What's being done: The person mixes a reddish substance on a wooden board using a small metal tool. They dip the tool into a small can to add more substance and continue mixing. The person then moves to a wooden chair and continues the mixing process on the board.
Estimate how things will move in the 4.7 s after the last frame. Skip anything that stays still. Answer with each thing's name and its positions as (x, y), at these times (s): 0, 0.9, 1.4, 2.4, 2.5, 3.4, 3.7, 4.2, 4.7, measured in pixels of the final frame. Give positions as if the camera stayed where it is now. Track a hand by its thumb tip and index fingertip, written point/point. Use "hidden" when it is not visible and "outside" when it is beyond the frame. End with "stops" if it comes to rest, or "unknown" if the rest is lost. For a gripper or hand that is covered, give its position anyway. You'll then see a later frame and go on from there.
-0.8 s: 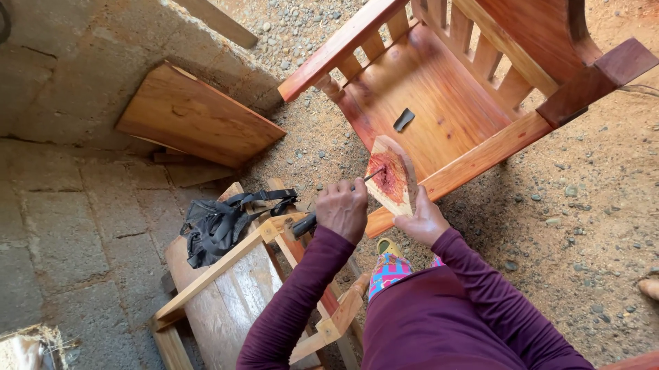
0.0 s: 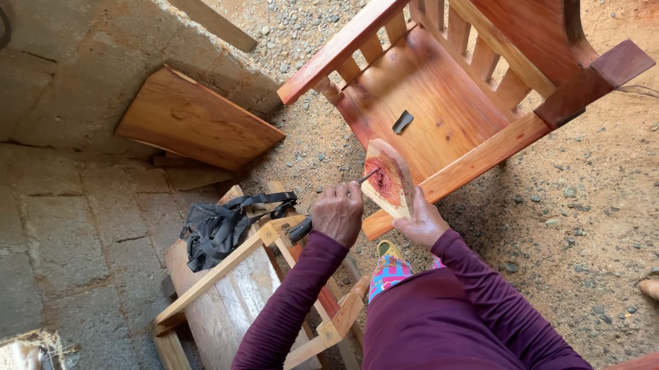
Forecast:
small wooden board with red paste: (388, 179) (393, 182) (398, 179) (392, 177) (394, 178) (403, 178) (404, 175) (384, 179) (403, 174)
metal mixing tool with black handle: (335, 203) (348, 219) (355, 213) (355, 219) (343, 223) (352, 220) (354, 219) (353, 209) (361, 203)
left hand: (352, 198)/(351, 183) (363, 213)/(363, 201) (354, 231)/(362, 206) (357, 237)/(365, 207) (353, 227)/(362, 201) (369, 220)/(368, 201) (371, 222)/(374, 200) (352, 223)/(358, 202) (357, 208)/(365, 195)
right hand: (396, 220)/(413, 187) (399, 224)/(406, 193) (401, 220)/(408, 188) (399, 218)/(408, 186) (400, 219)/(410, 189) (412, 219)/(432, 191) (413, 217)/(432, 193) (384, 222)/(392, 186) (400, 217)/(413, 180)

